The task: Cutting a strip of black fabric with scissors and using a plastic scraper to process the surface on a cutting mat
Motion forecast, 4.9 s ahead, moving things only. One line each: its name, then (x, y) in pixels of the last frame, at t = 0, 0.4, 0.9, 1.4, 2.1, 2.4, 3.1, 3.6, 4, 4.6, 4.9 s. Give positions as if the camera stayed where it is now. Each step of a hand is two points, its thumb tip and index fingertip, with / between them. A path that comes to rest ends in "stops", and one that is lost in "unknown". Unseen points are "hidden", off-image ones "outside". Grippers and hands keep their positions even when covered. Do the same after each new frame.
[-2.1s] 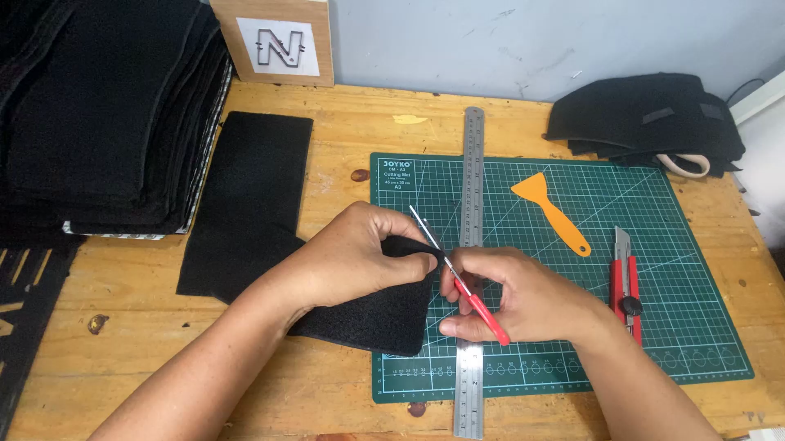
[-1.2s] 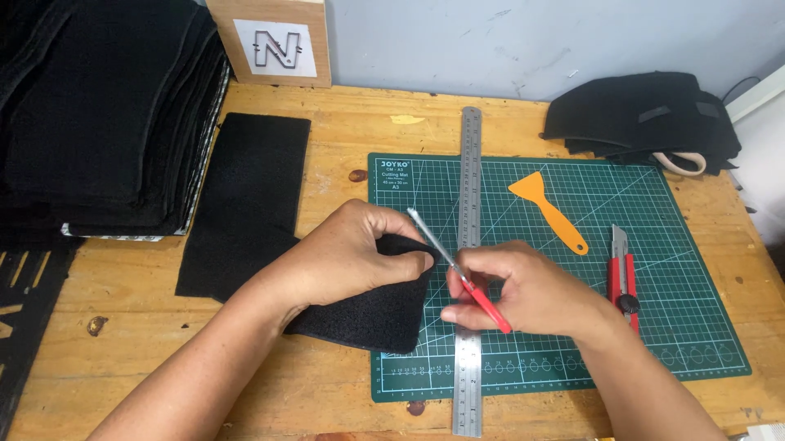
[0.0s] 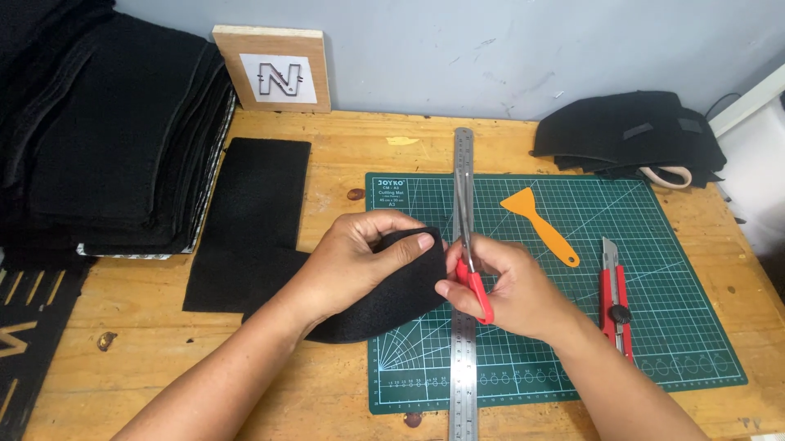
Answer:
black fabric strip with rounded corners: (346, 321) (343, 327) (333, 328) (331, 331) (330, 332) (330, 332) (330, 331) (330, 332) (331, 331) (340, 324) (344, 324)
red-handled scissors: (469, 258) (469, 258) (465, 270) (459, 282) (455, 283) (455, 283) (454, 283) (452, 283) (452, 283) (471, 259) (462, 265)
left hand: (429, 239)/(438, 233) (422, 239)/(429, 237) (427, 254)/(434, 253) (432, 264)/(441, 264) (432, 269)/(439, 268) (433, 269)/(437, 268) (433, 268)/(437, 267) (432, 269)/(437, 269) (432, 268)/(437, 268) (430, 246)/(438, 239) (425, 242)/(432, 234)
right hand: (445, 294)/(445, 273) (444, 299)/(444, 275) (448, 327)/(445, 297) (446, 339)/(444, 306) (443, 341)/(443, 308) (442, 340)/(443, 309) (441, 341)/(442, 309) (438, 340)/(441, 309) (436, 339)/(440, 310) (440, 303)/(445, 276) (438, 315)/(438, 284)

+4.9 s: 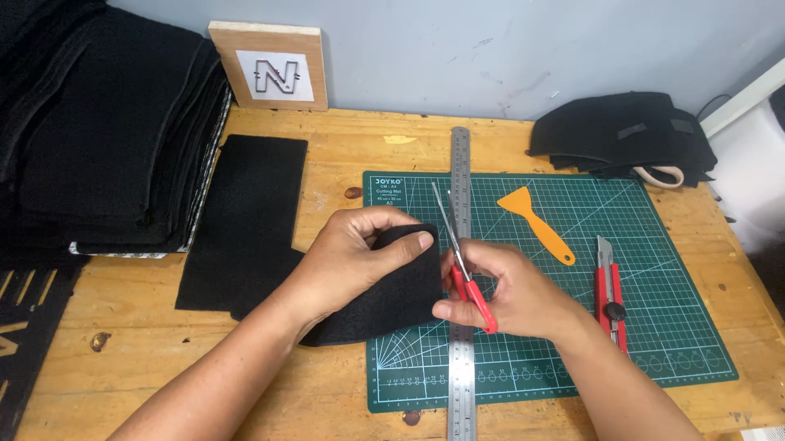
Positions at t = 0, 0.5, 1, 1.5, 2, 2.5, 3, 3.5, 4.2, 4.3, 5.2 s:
black fabric strip with rounded corners: (343, 322) (352, 323) (352, 324) (351, 325) (350, 327) (349, 328) (348, 328) (348, 326) (359, 307) (357, 304) (361, 261)
red-handled scissors: (461, 263) (455, 268) (454, 269) (453, 271) (453, 271) (452, 271) (453, 274) (462, 265) (487, 237) (491, 232) (477, 227)
left hand: (425, 240)/(432, 232) (433, 249)/(438, 241) (431, 251)/(438, 242) (431, 251)/(438, 242) (429, 253)/(434, 248) (427, 254)/(435, 251) (427, 258)/(435, 254) (427, 256)/(437, 251) (422, 229)/(429, 219) (418, 224)/(427, 212) (346, 173)/(360, 168)
right hand: (437, 313)/(437, 282) (434, 322)/(434, 288) (435, 323)/(435, 289) (434, 325)/(436, 291) (432, 328)/(434, 294) (433, 329)/(436, 293) (437, 332)/(441, 297) (442, 320)/(446, 292) (457, 277)/(459, 255) (459, 274)/(463, 253) (434, 264)/(437, 234)

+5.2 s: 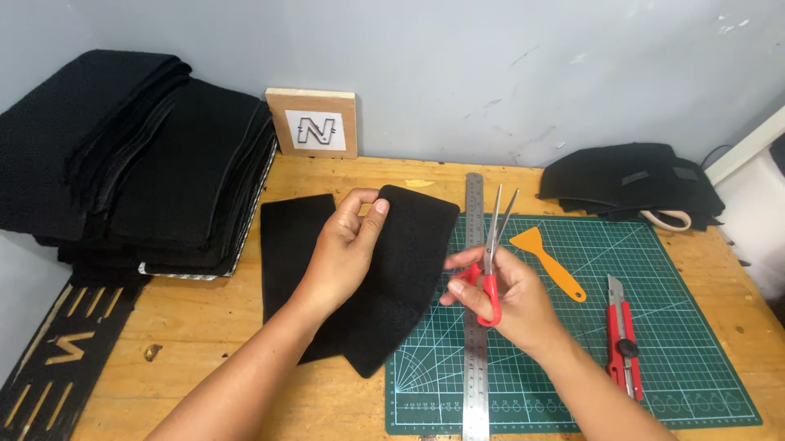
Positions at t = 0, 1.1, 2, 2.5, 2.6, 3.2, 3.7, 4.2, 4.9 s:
black fabric strip with rounded corners: (384, 288) (498, 225) (446, 311) (439, 322) (438, 321) (432, 314) (436, 319) (414, 332) (381, 347)
red-handled scissors: (489, 260) (579, 226) (516, 250) (512, 249) (511, 249) (520, 242) (522, 241) (516, 250) (468, 284)
black fabric rectangle with square corners: (290, 260) (283, 245) stops
left hand: (374, 210)/(386, 206) (327, 226)/(320, 213) (427, 253)/(434, 238) (408, 235)/(413, 225) (405, 232)/(411, 225) (396, 228)/(402, 219) (408, 230)/(412, 223) (420, 238)/(426, 231) (417, 248)/(423, 244)
right hand: (450, 291)/(453, 265) (532, 236)/(557, 235) (484, 280)/(494, 264) (477, 266)/(488, 251) (477, 268)/(487, 252) (483, 260)/(498, 229) (486, 256)/(504, 219) (476, 273)/(486, 251) (451, 314)/(449, 292)

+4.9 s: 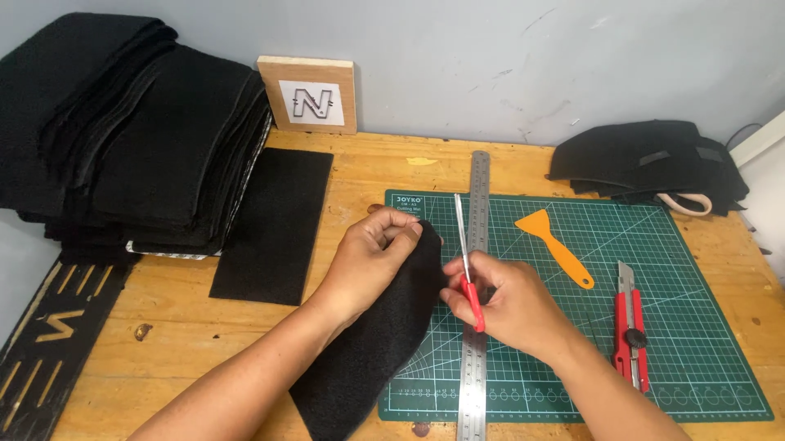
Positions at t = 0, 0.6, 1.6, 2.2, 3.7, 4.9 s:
red-handled scissors: (467, 269) (467, 271) (481, 263) (492, 277) (481, 273) (477, 269)
left hand: (414, 231)/(420, 227) (422, 237)/(422, 231) (435, 260)/(448, 243) (437, 261)/(447, 254) (443, 267)/(452, 265) (442, 262)/(453, 264)
right hand: (448, 301)/(447, 278) (458, 313)/(449, 279) (486, 278)/(479, 252) (472, 322)/(475, 293) (475, 293)/(480, 260) (486, 271)/(490, 267)

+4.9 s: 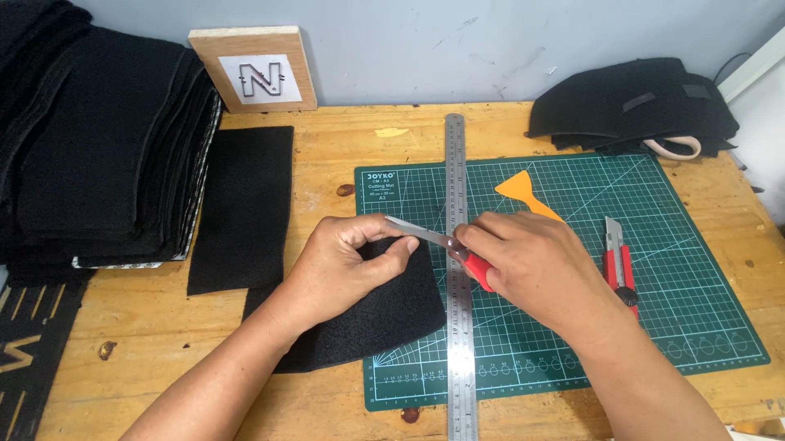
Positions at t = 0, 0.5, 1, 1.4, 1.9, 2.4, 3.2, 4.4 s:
red-handled scissors: (453, 246) (459, 245) (457, 247) (456, 247) (458, 247) (464, 272) (455, 276) (457, 277)
left hand: (412, 243)/(424, 243) (402, 247)/(418, 238) (407, 246)/(417, 243) (409, 243)/(422, 242) (411, 242)/(420, 243) (414, 247)/(416, 255) (417, 255)/(421, 260) (418, 257)/(422, 263)
right hand: (462, 247)/(465, 243) (456, 265)/(466, 241) (458, 262)/(463, 243) (459, 260)/(463, 245) (465, 258)/(466, 252) (455, 329)/(454, 293) (453, 337)/(454, 301) (453, 330)/(462, 301)

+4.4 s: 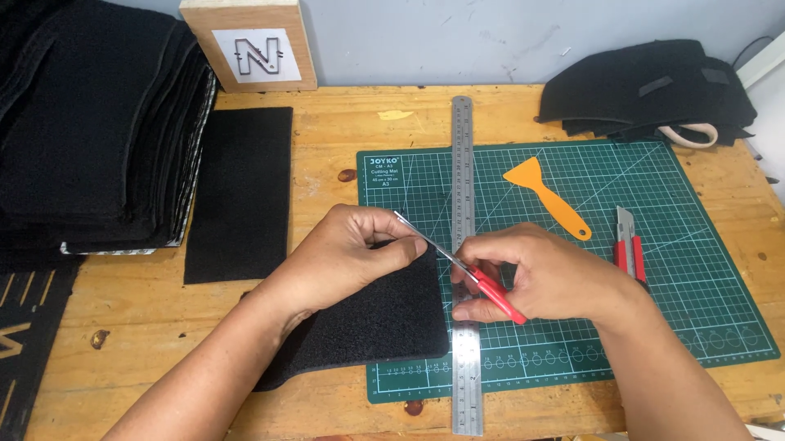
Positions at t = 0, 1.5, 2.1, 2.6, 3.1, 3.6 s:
black fabric strip with rounded corners: (348, 327) (381, 234) (377, 236) (407, 253) (432, 261) (435, 265)
red-handled scissors: (462, 267) (516, 184) (520, 230) (502, 252) stops
left hand: (422, 246)/(426, 253) (380, 183)/(381, 169) (363, 186)/(362, 165) (395, 203)/(397, 185) (393, 216)/(400, 217) (396, 219)/(394, 230)
right hand: (458, 322)/(468, 292) (480, 213)/(501, 184) (501, 271)/(531, 256) (469, 228)/(477, 169) (483, 196)/(481, 190) (485, 196)/(478, 189)

